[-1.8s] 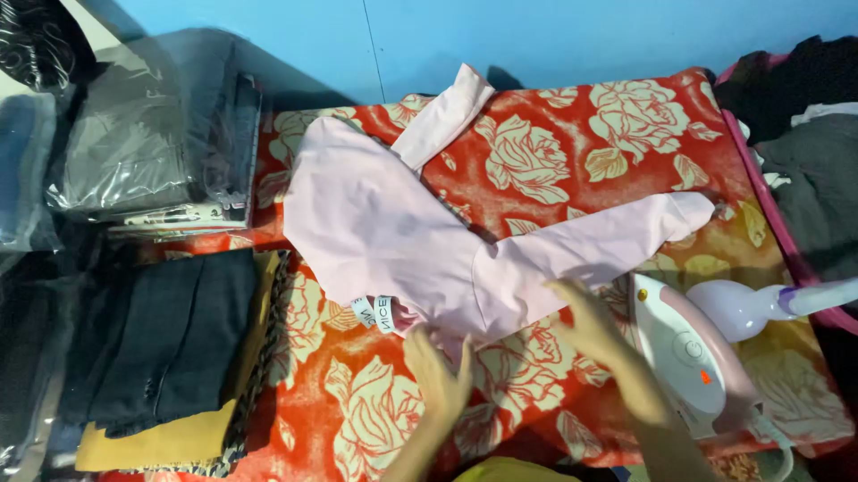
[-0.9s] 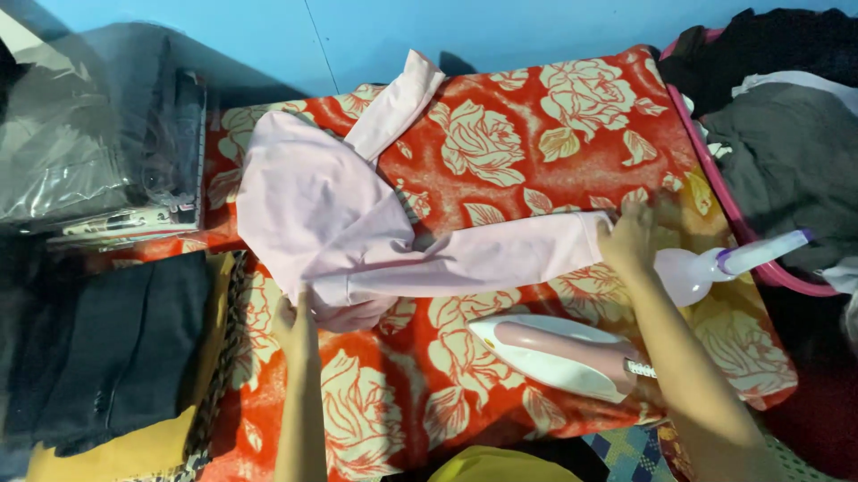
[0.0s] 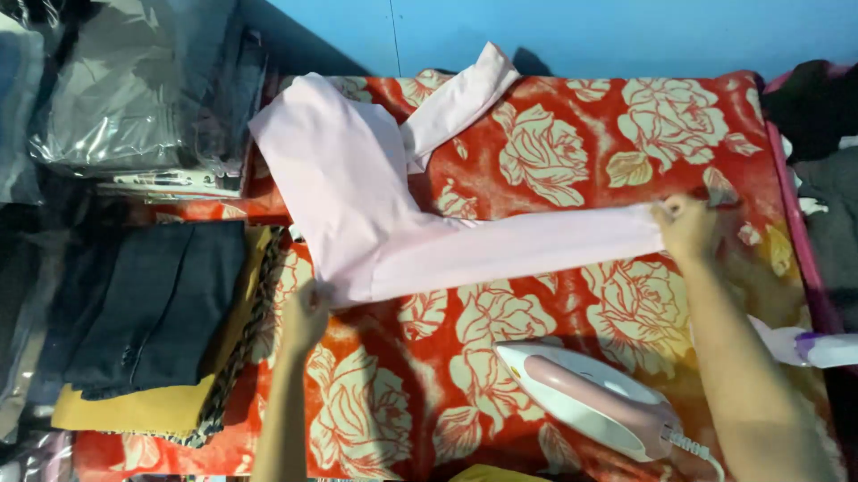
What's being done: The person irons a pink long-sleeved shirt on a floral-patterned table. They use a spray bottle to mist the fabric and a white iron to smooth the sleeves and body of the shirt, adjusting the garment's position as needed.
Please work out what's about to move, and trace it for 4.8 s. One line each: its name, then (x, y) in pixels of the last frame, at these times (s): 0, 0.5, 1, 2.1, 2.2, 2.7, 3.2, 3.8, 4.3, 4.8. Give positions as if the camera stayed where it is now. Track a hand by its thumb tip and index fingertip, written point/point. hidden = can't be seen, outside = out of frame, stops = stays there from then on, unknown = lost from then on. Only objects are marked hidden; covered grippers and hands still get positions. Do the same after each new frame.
white and pink iron: (590, 399) (590, 399) (590, 399) (590, 399) (590, 399) (590, 399) (590, 399) (590, 399) (567, 394) (509, 281)
spray bottle with purple collar: (791, 345) (791, 345) (791, 345) (791, 345) (791, 345) (715, 312) (703, 339) (786, 338) (762, 348) (762, 348)
left hand: (327, 290)/(323, 303) (346, 302)/(334, 323) (403, 288)/(412, 273) (485, 301)/(462, 254) (473, 301)/(451, 259) (419, 321)/(386, 295) (404, 323)/(376, 302) (439, 320)/(414, 286) (433, 319)/(409, 286) (442, 321)/(403, 285)
right hand: (654, 207)/(662, 210) (666, 237)/(665, 241) (650, 227)/(676, 227) (644, 288)/(663, 247) (744, 323)/(831, 348) (678, 288)/(678, 262) (643, 319)/(632, 300) (781, 312)/(840, 305) (536, 375)/(560, 365) (471, 273)/(501, 258)

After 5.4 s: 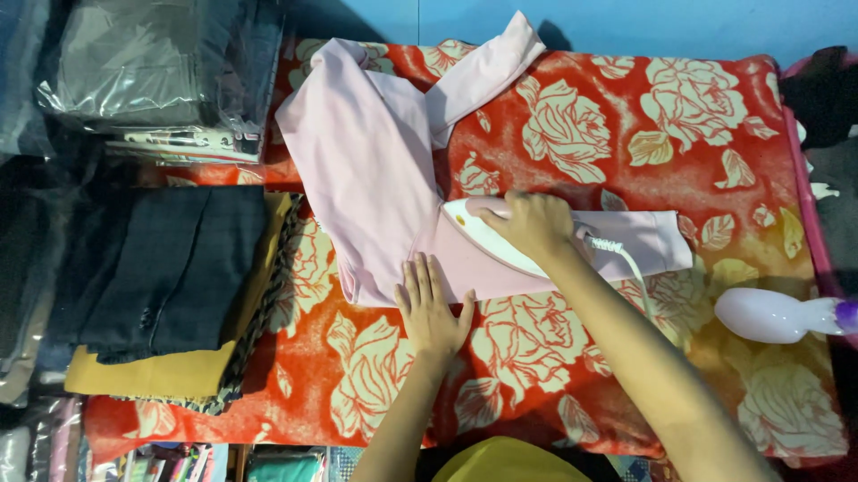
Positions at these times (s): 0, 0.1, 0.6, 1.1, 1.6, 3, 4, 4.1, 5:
white and pink iron: (516, 238) (513, 243) (519, 245) (583, 248) (570, 262) (490, 251) (486, 280) (487, 267) (485, 272)
left hand: (474, 295)/(430, 258) (474, 294)/(430, 258) (474, 294)/(430, 257) (471, 291)/(430, 258) (469, 291)/(429, 258) (425, 295)/(394, 262) (391, 298)/(380, 270) stops
right hand: (478, 214)/(516, 211) (472, 235)/(506, 224) (476, 236)/(509, 223) (550, 229)/(579, 221) (542, 254)/(567, 243) (458, 244)/(465, 226) (459, 294)/(456, 266) (450, 265)/(458, 240) (454, 269)/(457, 245)

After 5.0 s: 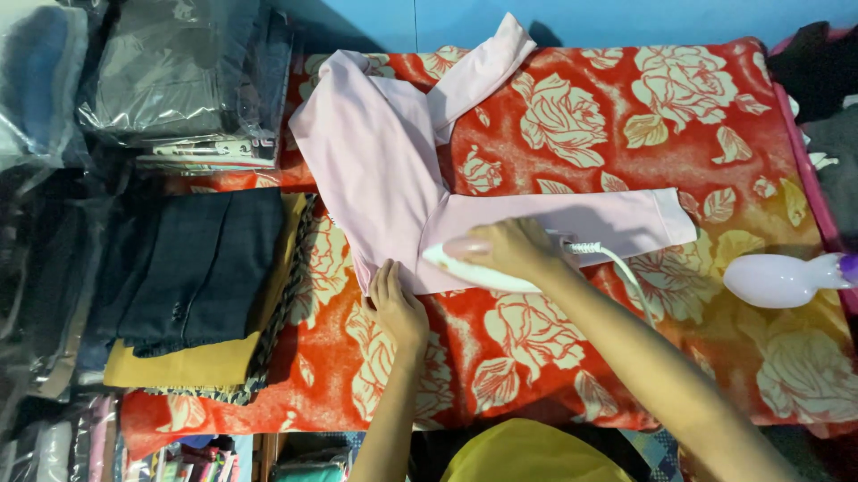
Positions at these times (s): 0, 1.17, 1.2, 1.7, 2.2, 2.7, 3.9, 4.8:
white and pink iron: (496, 261) (502, 236) (504, 236) (514, 245) (502, 242) (488, 261) (498, 265) (587, 257)
left hand: (403, 294)/(397, 266) (402, 293)/(396, 267) (402, 293)/(396, 267) (403, 293)/(395, 268) (403, 292)/(396, 266) (395, 299)/(394, 267) (401, 303)/(396, 271) (471, 276)/(458, 241)
right hand: (467, 258)/(468, 236) (467, 231)/(480, 206) (467, 223)/(485, 197) (480, 245)/(483, 220) (472, 226)/(484, 207) (458, 267)/(460, 241) (469, 270)/(472, 245) (562, 235)/(575, 216)

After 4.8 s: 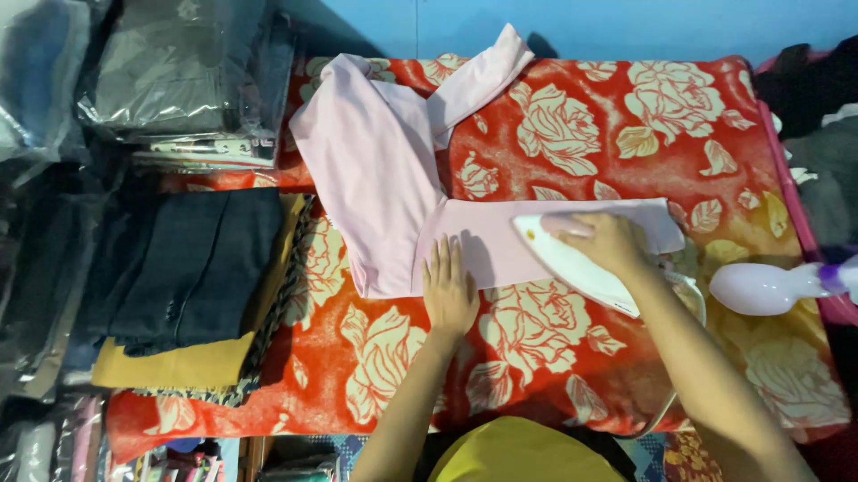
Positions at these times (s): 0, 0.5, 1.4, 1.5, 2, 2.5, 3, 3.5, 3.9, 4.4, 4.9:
white and pink iron: (583, 258) (586, 244) (540, 230) (532, 229) (529, 227) (501, 244) (508, 265) (635, 283) (622, 245) (611, 235) (597, 254)
left hand: (470, 276)/(457, 240) (501, 270)/(471, 234) (481, 289)/(446, 254) (481, 289)/(446, 254) (473, 290)/(435, 259) (441, 289)/(413, 265) (448, 288)/(417, 265) (527, 269)/(509, 231) stops
right hand: (559, 237)/(572, 219) (555, 240)/(562, 216) (509, 218)/(515, 201) (499, 210)/(508, 194) (498, 212)/(505, 198) (468, 231)/(482, 213) (478, 266)/(482, 244) (628, 241)/(645, 244) (620, 197)/(628, 190) (604, 189)/(614, 177) (584, 219)/(585, 197)

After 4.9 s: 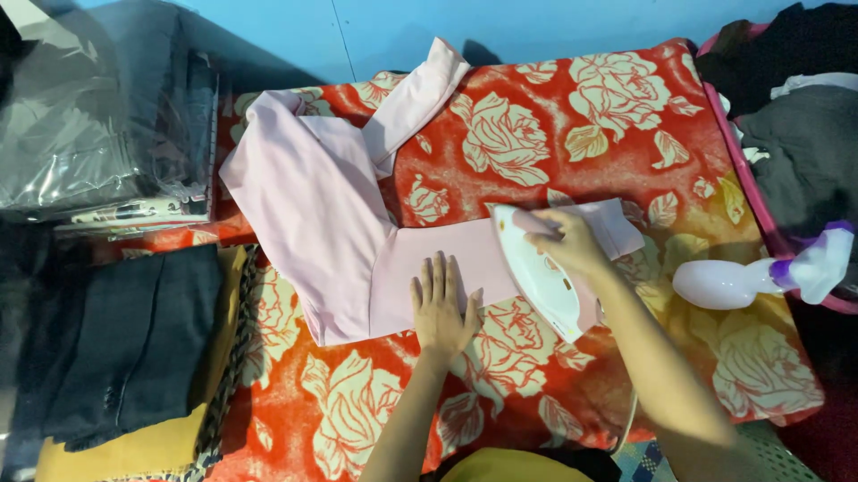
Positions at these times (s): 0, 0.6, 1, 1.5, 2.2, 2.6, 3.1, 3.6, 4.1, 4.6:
white and pink iron: (548, 270) (513, 261) (503, 257) (593, 266) (585, 275) (577, 263) (545, 269) (524, 253) (505, 275) (478, 255)
left hand: (478, 294)/(451, 258) (475, 294)/(448, 259) (471, 295)/(443, 260) (475, 296)/(446, 261) (477, 293)/(445, 260) (476, 294)/(445, 259) (443, 300)/(405, 269) (426, 299)/(385, 270) (402, 304)/(374, 272) (391, 309)/(368, 276)
right hand: (531, 237)/(530, 213) (493, 230)/(488, 208) (479, 221)/(478, 199) (581, 223)/(594, 208) (577, 232)/(585, 216) (553, 236)/(558, 206) (504, 259)/(506, 238) (488, 234)/(500, 214) (471, 287)/(470, 259) (443, 234)/(457, 216)

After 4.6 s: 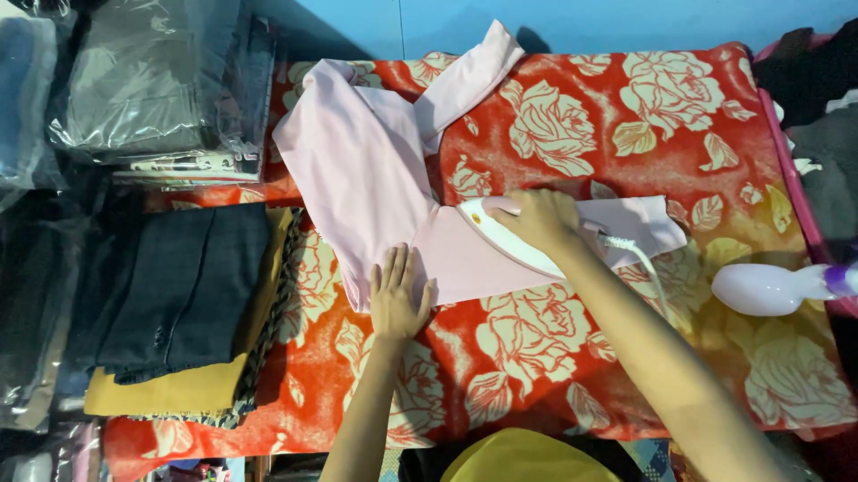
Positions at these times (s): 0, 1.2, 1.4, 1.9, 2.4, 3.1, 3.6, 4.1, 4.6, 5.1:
white and pink iron: (526, 236) (494, 256) (493, 278) (494, 267) (637, 264) (623, 254) (605, 248) (586, 250) (553, 242) (508, 241)
left hand: (433, 283)/(413, 249) (410, 280)/(398, 247) (403, 277)/(396, 247) (406, 276)/(398, 247) (477, 280)/(459, 242) (509, 275)/(471, 239) (507, 274)/(470, 238) (501, 273)/(466, 240) (480, 295)/(447, 261) (474, 297)/(441, 265)
right hand: (493, 211)/(507, 196) (455, 253)/(462, 232) (466, 293)/(459, 269) (453, 260)/(464, 240) (621, 213)/(646, 212) (611, 202)/(630, 211) (567, 232)/(569, 215) (551, 236)/(553, 221) (516, 240)/(517, 219) (470, 231)/(482, 219)

